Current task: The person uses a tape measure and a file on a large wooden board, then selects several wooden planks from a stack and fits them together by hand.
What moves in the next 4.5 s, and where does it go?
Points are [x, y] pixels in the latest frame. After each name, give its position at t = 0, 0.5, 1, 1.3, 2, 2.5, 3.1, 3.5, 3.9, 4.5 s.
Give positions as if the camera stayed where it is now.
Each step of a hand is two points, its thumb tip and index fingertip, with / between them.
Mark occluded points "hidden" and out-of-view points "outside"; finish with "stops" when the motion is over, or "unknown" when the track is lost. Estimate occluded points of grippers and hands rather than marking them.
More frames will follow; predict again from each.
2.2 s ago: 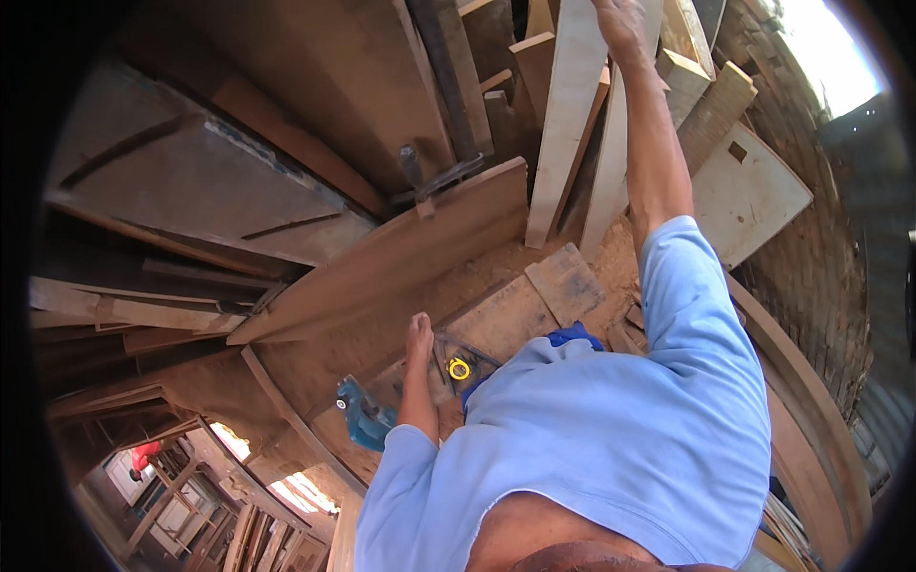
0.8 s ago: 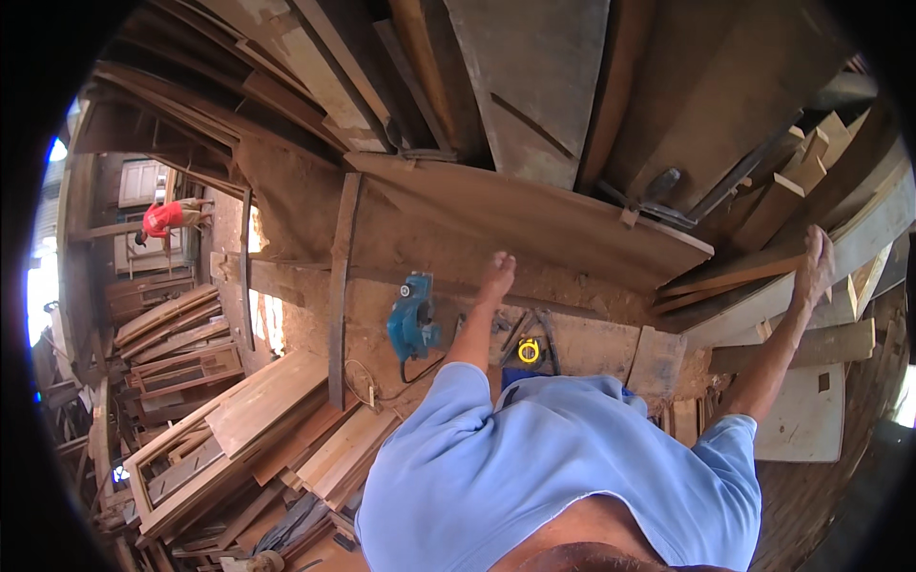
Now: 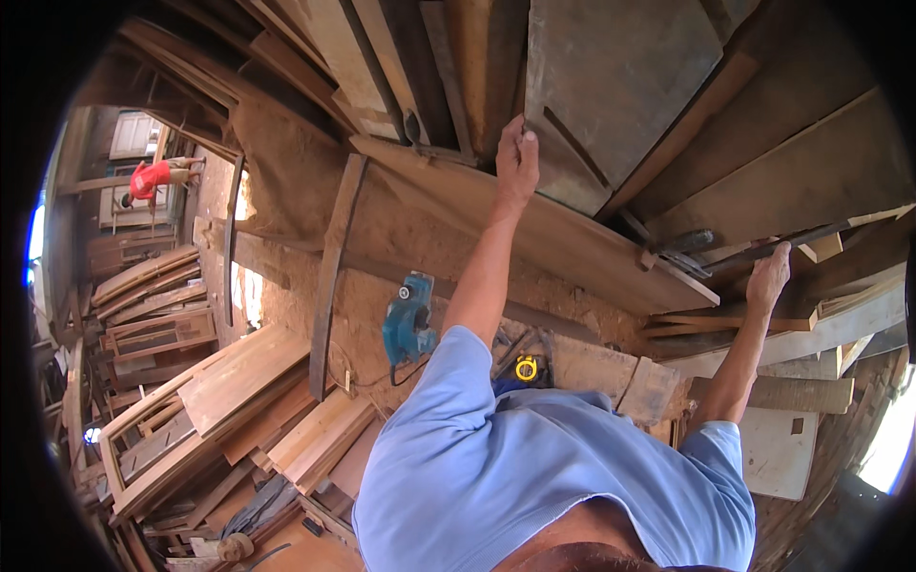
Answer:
large wooden board: [537, 236] [537, 236] [537, 236] [543, 231] [547, 256] [541, 255] [545, 262] [547, 270] [542, 264] [533, 263]
long metal bar clamp: [744, 256] [752, 247] [759, 257] [760, 253] [753, 283] [748, 317] [728, 377] [704, 404] [670, 379] [687, 396]
long metal bar clamp: [455, 107] [455, 107] [435, 100] [436, 96] [462, 140] [458, 167] [431, 180] [428, 212] [425, 220] [463, 220]
left hand: [527, 135]/[515, 118] [432, 99]/[434, 100] [420, 92]/[435, 100] [420, 90]/[435, 101] [451, 121]/[463, 129] [451, 150]/[469, 158] [425, 190]/[451, 187] [448, 226]/[450, 224] [455, 237]/[451, 231] [472, 246]/[450, 222]
right hand: [787, 245]/[768, 233] [779, 239]/[759, 236] [782, 247]/[753, 242] [780, 238]/[751, 239] [792, 290]/[776, 291] [785, 327]/[765, 317] [695, 330]/[701, 326] [696, 345]/[686, 344] [707, 341]/[701, 334] [711, 337]/[702, 335]

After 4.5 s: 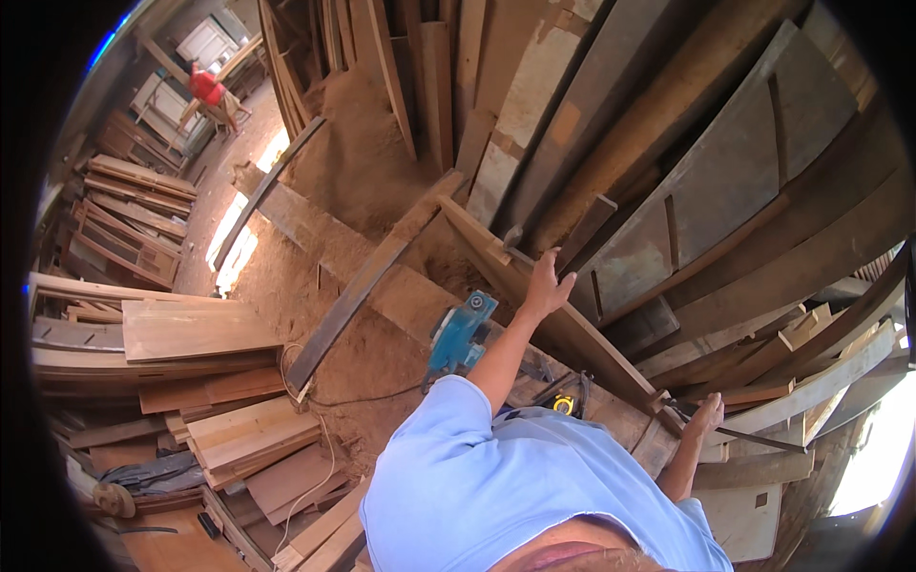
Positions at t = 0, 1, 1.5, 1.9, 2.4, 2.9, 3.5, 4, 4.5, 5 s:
large wooden board: [565, 326] [583, 345] stops
long metal bar clamp: [708, 426] [727, 428] [718, 425] [723, 417] [724, 421] [732, 412] [720, 428] [720, 426] [736, 414] [725, 420]
long metal bar clamp: [565, 253] [515, 228] stops
left hand: [571, 274]/[558, 249] [661, 410]/[679, 400] [654, 414]/[666, 409] [668, 414]/[681, 404] [670, 412]/[683, 407] [671, 407]/[684, 397] [671, 410]/[681, 405] [657, 414]/[668, 412] [686, 404]/[698, 399] [667, 410]/[682, 409]
right hand: [718, 393]/[708, 394] [711, 389]/[706, 388] [714, 383]/[706, 385] [714, 373]/[706, 386] [708, 384]/[705, 387] [712, 367]/[705, 379] [707, 381]/[702, 387] [707, 373]/[700, 388] [713, 369]/[710, 373] [702, 366]/[698, 382]

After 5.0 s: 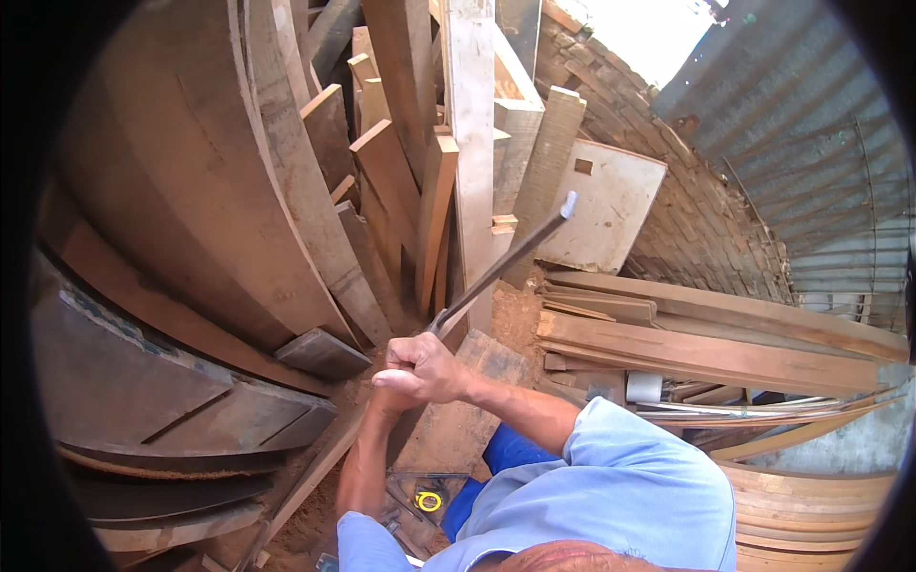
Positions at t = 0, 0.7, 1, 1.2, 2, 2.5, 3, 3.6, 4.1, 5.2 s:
large wooden board: [355, 425] [355, 425] [357, 415] [357, 424] [348, 437] [355, 444] [353, 447] [361, 449] [355, 440] [332, 452]
long metal bar clamp: [472, 293] [483, 309] [473, 293] [484, 310] [490, 330] [479, 333] [477, 337] [473, 343] [503, 333] [434, 386]
left hand: [439, 384]/[439, 353] [450, 405]/[464, 385] [443, 377]/[437, 359] [450, 372]/[441, 354] [472, 385]/[463, 368] [472, 387]/[468, 369] [475, 407]/[483, 381] [471, 383]/[456, 364] [376, 460]/[362, 432] [371, 453]/[348, 438]
right hand: [380, 383]/[404, 373] [394, 380]/[415, 377] [393, 405]/[413, 383] [405, 393]/[410, 384] [432, 393]/[438, 387] [430, 392]/[452, 389] [444, 386]/[453, 388] [439, 414]/[454, 399] [423, 409]/[429, 388] [403, 420]/[406, 400]

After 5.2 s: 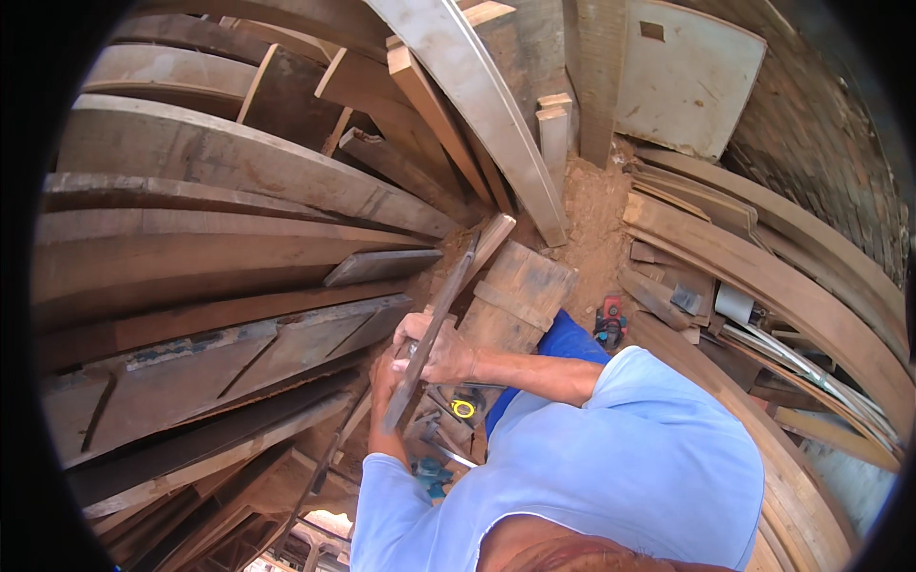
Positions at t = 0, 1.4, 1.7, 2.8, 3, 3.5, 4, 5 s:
large wooden board: [408, 343] [394, 351] [382, 359] [377, 355] [377, 358] [382, 359] [384, 360] [399, 367]
long metal bar clamp: [434, 326] [457, 255] [430, 254] [411, 250] [411, 241] [418, 249] [423, 254] [388, 244]
left hand: [415, 361]/[399, 346] [401, 356]/[398, 333] [392, 351]/[394, 329] [385, 347]/[389, 329] [385, 349]/[388, 331] [388, 350]/[392, 331] [391, 351]/[395, 333] [425, 355]/[413, 338]
right hand: [398, 364]/[404, 343] [392, 326]/[406, 315] [386, 318]/[399, 309] [378, 321]/[386, 305] [371, 316]/[379, 280] [377, 321]/[381, 290] [388, 317]/[392, 294] [353, 288]/[360, 280]

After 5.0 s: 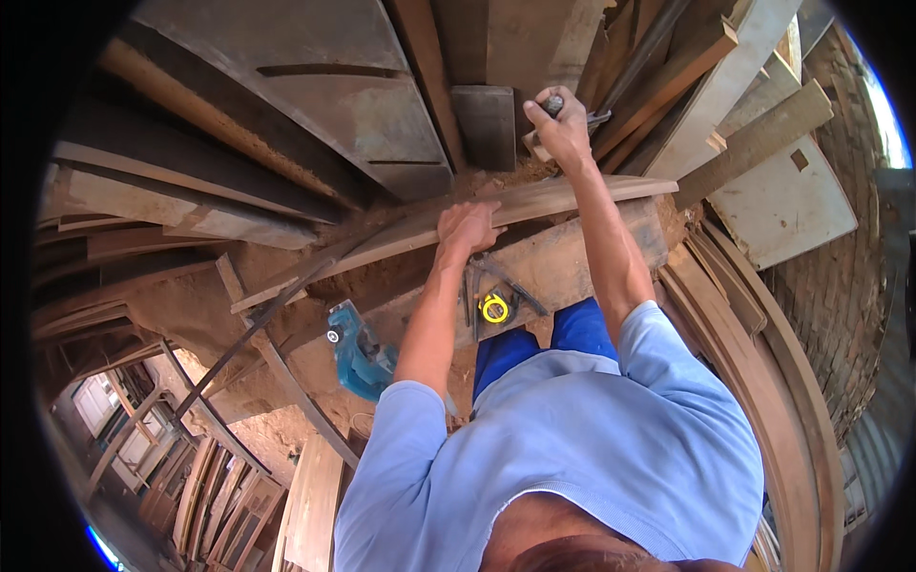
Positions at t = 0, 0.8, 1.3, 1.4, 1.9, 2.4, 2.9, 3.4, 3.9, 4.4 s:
long metal bar clamp: [608, 103] [618, 82] [665, 92] [670, 89] [554, 62] [630, 114] [616, 136] [581, 153] [595, 97] [572, 132]
left hand: [501, 227]/[496, 204] [485, 227]/[491, 212] [470, 231]/[480, 223] [471, 232]/[479, 224] [468, 238]/[477, 229] [480, 231]/[479, 207] [478, 216]/[468, 206] [478, 224]/[474, 217] [471, 231]/[472, 228] [494, 210]/[518, 224]
right hand: [528, 105]/[537, 106] [624, 40]/[611, 51] [688, 38]/[675, 48] [694, 52]/[678, 60] [542, 39]/[542, 54] [625, 102]/[622, 109] [615, 124]/[608, 132] [582, 141]/[578, 139] [579, 88]/[576, 95] [557, 127]/[565, 137]

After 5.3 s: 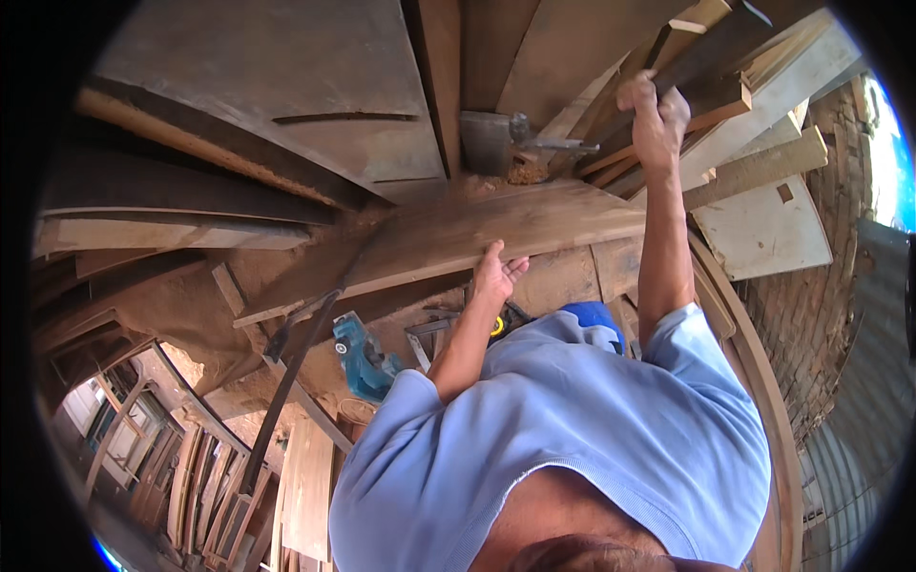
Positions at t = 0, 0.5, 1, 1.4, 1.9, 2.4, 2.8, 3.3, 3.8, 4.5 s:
large wooden board: [451, 236] [447, 244] [442, 232] [443, 237] [433, 235] [433, 235] [433, 235] [433, 235] [459, 238] [413, 224]
long metal bar clamp: [637, 112] [569, 114] [511, 196] [621, 146] [653, 231] [594, 230] [628, 243] [642, 204] [651, 95] [627, 84]
long metal bar clamp: [301, 350] [301, 350] [301, 350] [301, 350] [301, 350] [301, 350] [301, 350] [249, 322] [287, 359] [255, 284]
left hand: [498, 242]/[506, 246] [496, 242]/[504, 246] [503, 231]/[512, 234] [506, 230]/[514, 235] [548, 225]/[537, 195] [538, 216]/[537, 210] [445, 255]/[415, 239] [232, 298]/[234, 292] [248, 355]/[252, 347] [253, 259]/[248, 257]
right hand: [640, 77]/[630, 92] [561, 98]/[553, 116] [515, 196]/[513, 195] [610, 114]/[619, 139] [646, 202]/[656, 227] [580, 233]/[603, 245] [629, 213]/[634, 234] [649, 166]/[651, 189] [651, 60]/[666, 61] [622, 59]/[662, 45]

